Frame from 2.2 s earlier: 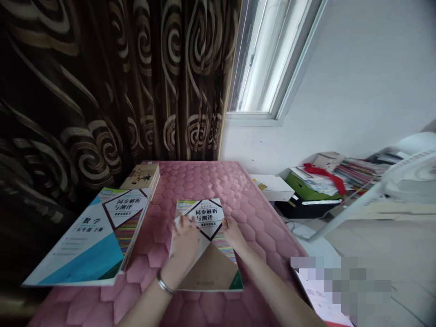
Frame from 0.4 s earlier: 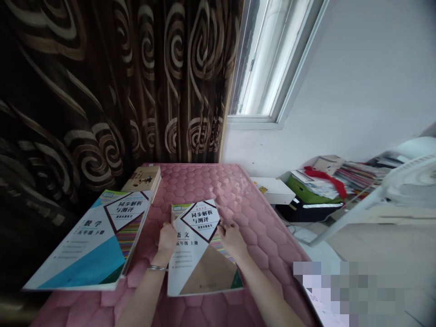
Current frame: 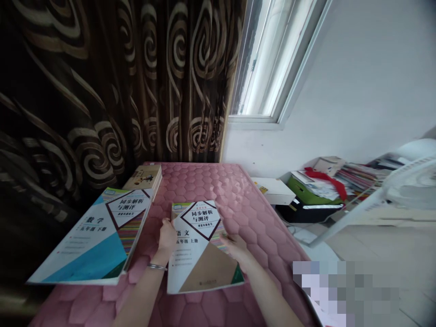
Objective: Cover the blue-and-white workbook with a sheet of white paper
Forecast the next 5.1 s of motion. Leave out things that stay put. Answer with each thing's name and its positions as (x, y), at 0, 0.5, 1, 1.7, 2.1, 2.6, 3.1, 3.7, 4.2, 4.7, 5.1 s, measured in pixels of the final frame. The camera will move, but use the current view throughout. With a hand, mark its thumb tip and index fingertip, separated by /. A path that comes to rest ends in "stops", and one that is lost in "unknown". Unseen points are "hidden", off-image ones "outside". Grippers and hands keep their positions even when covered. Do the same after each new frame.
brown-and-white workbook: (202, 245) (215, 204) (210, 242) (211, 245) (209, 245) (210, 244) (210, 245) (211, 245) (211, 247) (210, 247) (209, 243)
clear plastic book cover: (202, 245) (215, 204) (210, 242) (212, 245) (209, 245) (210, 246) (210, 246) (206, 232) (199, 191) (199, 194) (206, 196)
right hand: (220, 232)/(218, 241) (232, 205)/(227, 204) (227, 266)/(217, 256) (234, 279)/(221, 265) (242, 278)/(231, 266) (245, 273)/(235, 270) (244, 273)/(235, 271) (246, 231)/(236, 234) (220, 175)/(218, 177) (216, 198)/(213, 196) (244, 282)/(233, 258)

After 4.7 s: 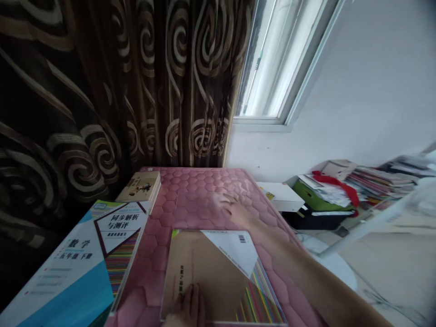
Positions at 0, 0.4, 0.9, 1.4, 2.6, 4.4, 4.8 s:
brown-and-white workbook: (217, 272) (216, 272) (218, 273) (221, 278) (222, 322) (224, 300) (227, 302)
clear plastic book cover: (203, 207) (211, 210) (211, 210) (211, 210) (211, 210) (211, 227) (211, 227)
left hand: (195, 311)/(201, 297) (187, 319)/(199, 300) (177, 316)/(189, 297) (193, 306)/(201, 291) (163, 310)/(151, 290) (178, 223)/(174, 223) unknown
right hand: (222, 212)/(219, 209) outside/(247, 293) (264, 317)/(253, 302) (264, 267)/(258, 270) (278, 288)/(273, 291) (177, 274)/(185, 248) (180, 272)/(186, 248)

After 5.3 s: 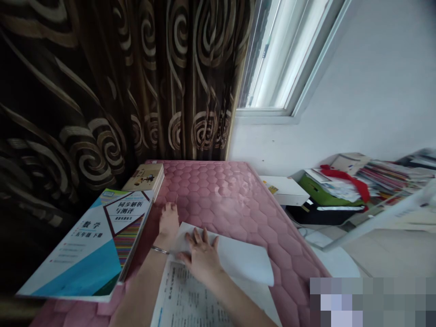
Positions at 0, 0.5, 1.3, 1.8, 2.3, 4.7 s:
brown-and-white workbook: (218, 279) (216, 277) (211, 259) (211, 255) stops
clear plastic book cover: (210, 215) (212, 214) (208, 207) (209, 204) (211, 206) (208, 209)
left hand: (175, 215)/(176, 206) (179, 213)/(184, 210) (180, 211)/(174, 205) (177, 212)/(174, 207) (176, 212)/(174, 208) (174, 218)/(171, 216)
right hand: (179, 252)/(186, 234) (179, 251)/(185, 234) (188, 221)/(188, 211) (242, 223)/(248, 217) (246, 227)/(242, 228) (244, 222)/(245, 228)

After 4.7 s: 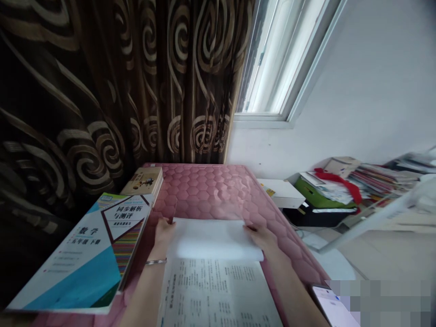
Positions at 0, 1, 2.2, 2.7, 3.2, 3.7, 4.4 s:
left hand: (174, 223)/(170, 220) (173, 230)/(174, 236) (171, 233)/(172, 244) (172, 234)/(173, 244) (172, 232)/(172, 240) stops

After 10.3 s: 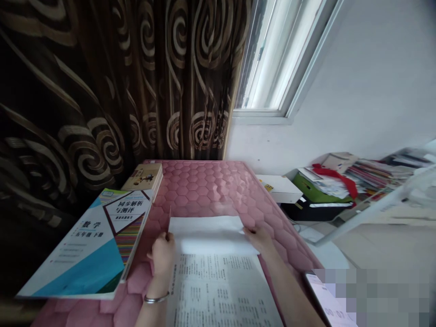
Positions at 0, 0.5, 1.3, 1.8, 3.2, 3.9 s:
clear plastic book cover: (205, 210) (205, 209) (205, 210) (205, 199) stops
left hand: (169, 235)/(173, 240) (169, 233)/(172, 239) (169, 233)/(172, 239) (165, 228)/(157, 222) (238, 186)/(239, 191) (241, 190)/(241, 193)
right hand: (243, 229)/(243, 234) (245, 226)/(246, 235) (244, 227)/(242, 232) (252, 225)/(249, 229) (254, 230)/(247, 232) (255, 229)/(249, 231)

